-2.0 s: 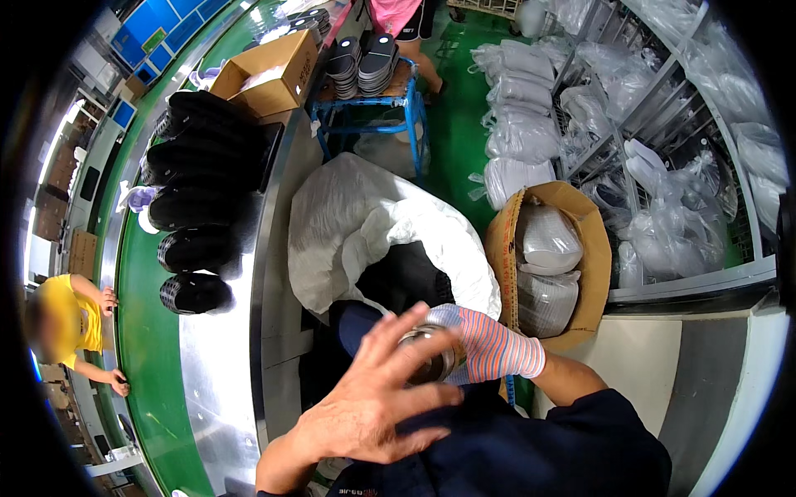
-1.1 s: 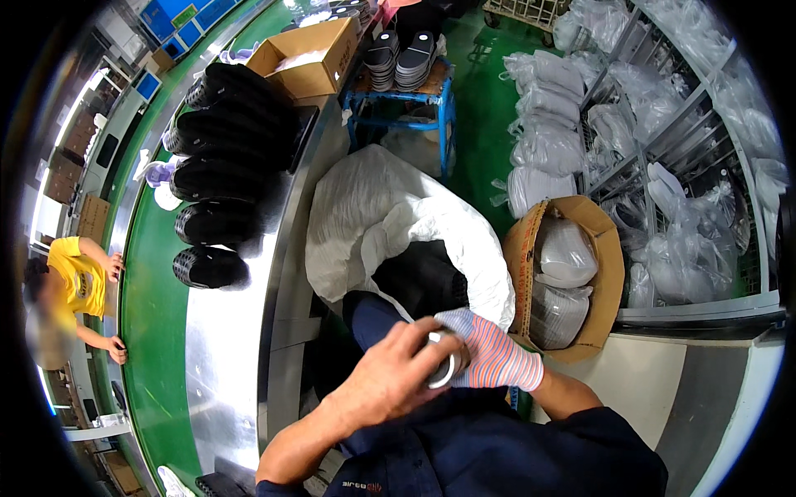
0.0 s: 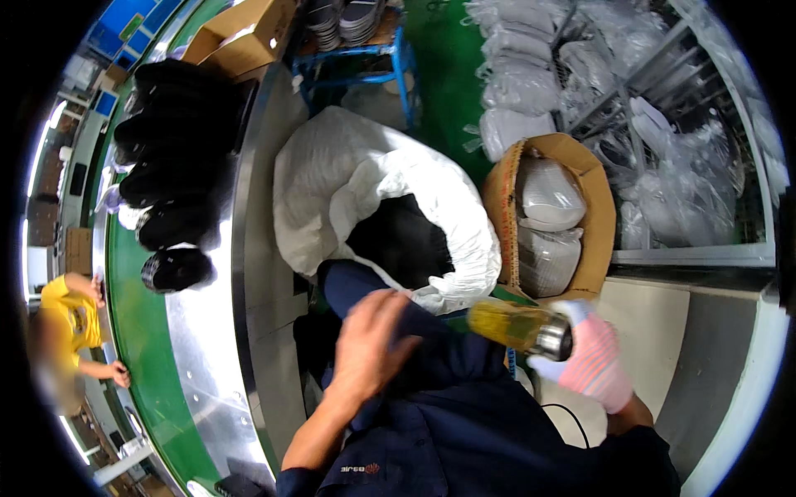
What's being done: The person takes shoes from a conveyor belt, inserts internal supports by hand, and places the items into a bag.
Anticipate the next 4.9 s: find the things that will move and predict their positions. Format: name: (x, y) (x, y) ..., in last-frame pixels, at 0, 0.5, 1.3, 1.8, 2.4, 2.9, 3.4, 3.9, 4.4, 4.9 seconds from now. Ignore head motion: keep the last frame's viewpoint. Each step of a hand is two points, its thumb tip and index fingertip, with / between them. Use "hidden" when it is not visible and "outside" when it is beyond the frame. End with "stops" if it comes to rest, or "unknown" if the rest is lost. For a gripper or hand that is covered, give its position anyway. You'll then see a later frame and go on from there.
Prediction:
glass tea bottle with metal lid: (516, 328) (572, 343) (539, 326) (546, 324) (542, 323) hidden hidden hidden hidden hidden
white and lavender sneaker: (96, 192) (96, 192) (96, 192) (96, 192) (96, 192) (96, 192) (96, 192) (109, 254) (96, 301) (170, 442)
white and lavender sneaker: hidden hidden hidden hidden hidden hidden (119, 207) (126, 193) (121, 251) (184, 401)
left hand: (409, 340)/(405, 297) (251, 399)/(219, 380) (224, 405)/(194, 376) (225, 391)/(196, 359) (215, 410)/(184, 377) (249, 399)/(221, 377) (246, 378)/(223, 374) (151, 205)/(135, 192) (142, 250)/(136, 259) (230, 418)/(205, 412)
right hand: (534, 361)/(557, 308) (574, 348)/(595, 339) (538, 319)/(540, 326) (540, 337)/(542, 326) (543, 313)/(538, 316) (520, 312)/(520, 318) (348, 333)/(335, 316) (237, 343)/(229, 333) (234, 343)/(226, 331) (154, 182)/(140, 146)

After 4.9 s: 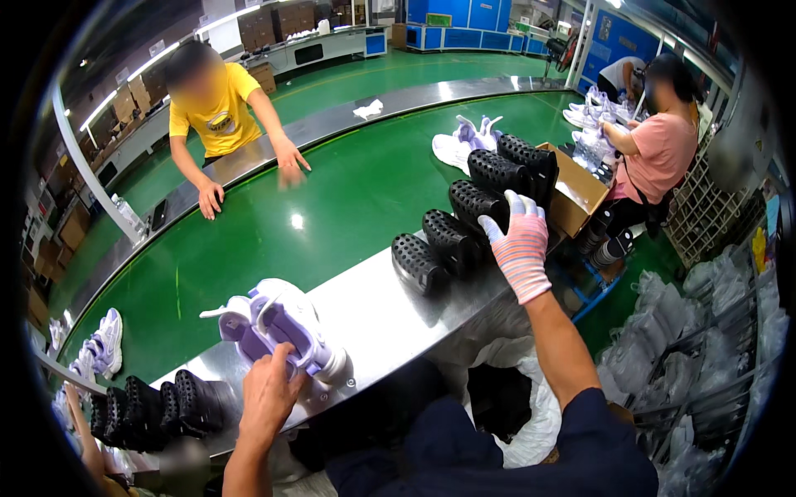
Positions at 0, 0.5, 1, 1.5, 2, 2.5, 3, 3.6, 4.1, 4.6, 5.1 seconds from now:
white and lavender sneaker: (249, 333) (228, 375) (228, 375) (228, 375) (228, 375) (241, 351) (267, 316) (267, 316) (267, 316) (292, 346) (294, 355)
white and lavender sneaker: (298, 329) (296, 364) (296, 364) (343, 327) (341, 313) (332, 309) (305, 322) stops
black perforated shoe support: (480, 204) (426, 233) (345, 313) (337, 281) (337, 293) (339, 296) (308, 314) stops
black perforated shoe support: hidden hidden (113, 414) (113, 414) (113, 414) (113, 414) (112, 419) (231, 411) (272, 389) (291, 323) (281, 327)
left hand: (306, 380)/(291, 350) (338, 322)/(302, 256) (284, 281)/(266, 256) (319, 285)/(323, 274) (334, 303)/(289, 274) (297, 366)/(274, 362) (134, 411)/(119, 415) (291, 443)/(259, 437) (245, 349)/(240, 337) (276, 308)/(272, 315) (273, 321)/(276, 323)
right hand: (485, 220)/(509, 195) (464, 248)/(470, 220) (359, 319)/(377, 318) (339, 306)/(347, 294) (354, 296)/(362, 291) (345, 296)/(356, 291) (329, 323)/(338, 307) (270, 419)/(259, 401) (300, 407)/(313, 374) (305, 330)/(320, 314) (295, 330)/(295, 323)

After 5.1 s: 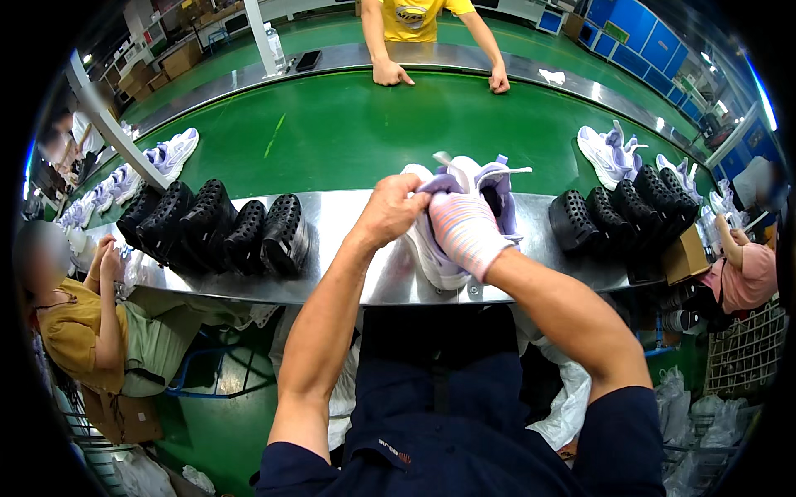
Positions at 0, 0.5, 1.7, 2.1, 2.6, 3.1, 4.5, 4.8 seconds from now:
white and lavender sneaker: (429, 239) (425, 198) (375, 43) stops
white and lavender sneaker: (495, 205) (473, 208) (416, 32) stops
black perforated shoe support: (493, 199) (477, 202) hidden hidden hidden hidden hidden hidden
left hand: (424, 196)/(421, 201) (448, 259)/(457, 223) (445, 195)/(444, 173) (473, 225)/(464, 198) (487, 224)/(472, 204) (487, 221)/(475, 199) (462, 216)/(460, 211) (463, 215)/(461, 211)
right hand: (439, 216)/(441, 211) (487, 209)/(496, 204) (491, 243)/(502, 237) (455, 385)/(445, 359) (453, 413)/(438, 396) (444, 268)/(433, 249) (497, 207)/(493, 201) (498, 207)/(494, 202)

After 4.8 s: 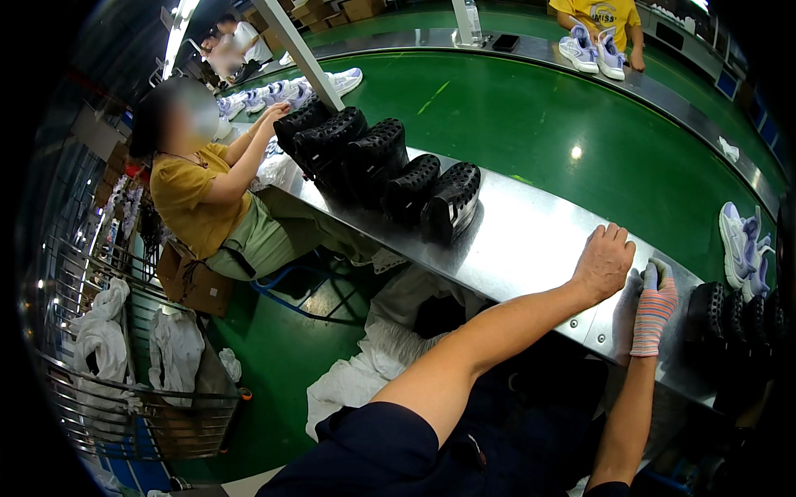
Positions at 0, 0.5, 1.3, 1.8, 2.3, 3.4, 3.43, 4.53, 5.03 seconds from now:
white and lavender sneaker: (735, 246) (735, 246) (735, 246) (722, 243) (593, 200) (588, 229) stops
white and lavender sneaker: (757, 255) (757, 255) (757, 255) (746, 258) (644, 205) (663, 273) (663, 273) (635, 298) (648, 294)
black perforated shoe support: hidden hidden hidden hidden hidden (697, 422) (686, 425) (668, 259) (659, 281)
left hand: (621, 260)/(621, 255) (620, 262)/(620, 257) (608, 263)/(614, 254) (603, 269)/(613, 256) (605, 251)/(594, 212) (630, 416)/(666, 376) (623, 414)/(655, 382) (647, 247)/(648, 241) (643, 281)/(630, 230)
right hand: (652, 267)/(650, 261) (652, 269)/(651, 261) (720, 210)/(723, 217) (735, 246)/(739, 251) (609, 240)/(612, 239) (657, 433)/(687, 407) (650, 432)/(680, 409) (636, 271)/(636, 276) (664, 286)/(679, 285)

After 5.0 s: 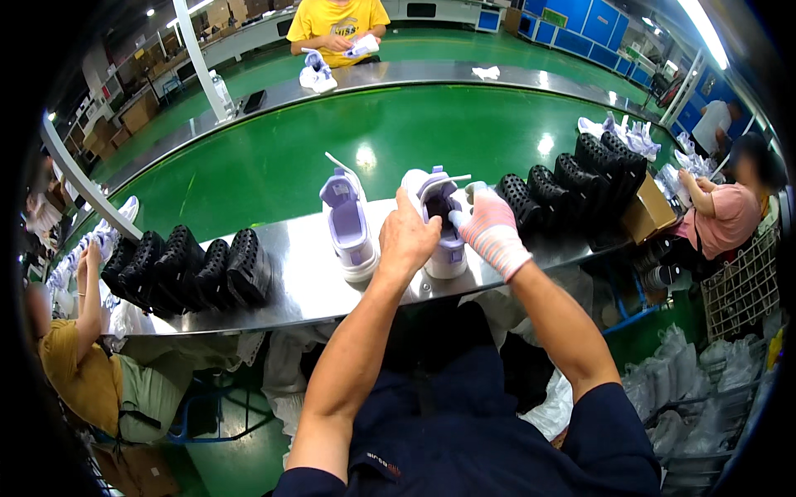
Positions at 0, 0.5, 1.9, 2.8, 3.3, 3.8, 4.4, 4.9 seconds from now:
white and lavender sneaker: (350, 224) (343, 222) (360, 207) (381, 233) (382, 241) (379, 231) (381, 212) (353, 152)
white and lavender sneaker: (439, 226) (433, 224) (401, 212) (401, 212) (401, 212) (401, 212) (444, 213) (400, 150)
black perforated shoe support: (438, 211) (439, 218) (412, 207) hidden hidden hidden (437, 207) hidden
black perforated shoe support: hidden hidden (382, 289) (394, 221) (386, 220) (379, 219) (377, 219) hidden
left hand: (434, 221)/(399, 193) (370, 256)/(343, 231) (372, 277)/(330, 221) (370, 197)/(363, 196) (367, 209)/(369, 208) (376, 239)/(351, 206) (405, 273)/(402, 230) (369, 161)/(354, 149)
right hand: (454, 211)/(470, 200) (446, 220)/(459, 214) (408, 301)/(376, 292) (408, 219)/(434, 217) (386, 225)/(387, 224) (393, 225)/(403, 215) (461, 195)/(476, 197) (418, 267)/(430, 258)

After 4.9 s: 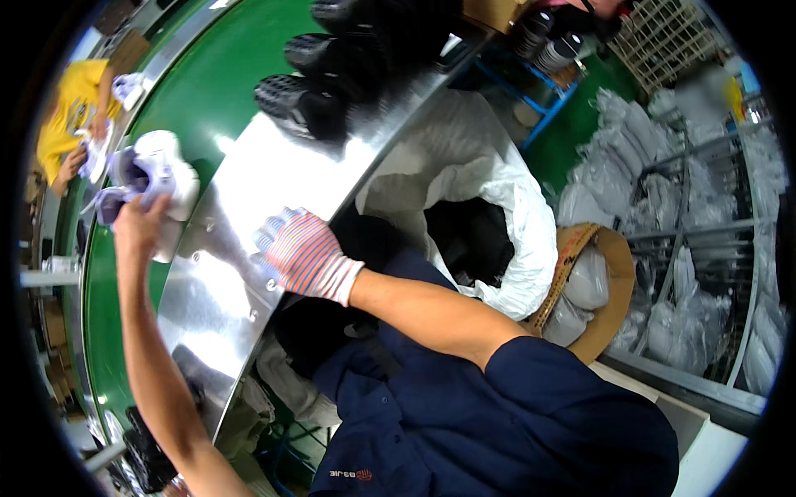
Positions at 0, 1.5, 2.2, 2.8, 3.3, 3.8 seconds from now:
large white woven sack: (460, 205) (463, 213) (458, 207) (470, 213) (501, 200) (495, 200)
left hand: (159, 197)/(144, 200) (260, 219)/(243, 205) (263, 217)/(248, 205) (269, 209)/(254, 194) (266, 212)/(250, 199) (271, 205)/(255, 190)
right hand: (258, 261)/(263, 239) (485, 266)/(492, 269) (441, 301)/(437, 292) (534, 202)/(541, 197) (634, 159)/(637, 163) (470, 214)/(461, 192)

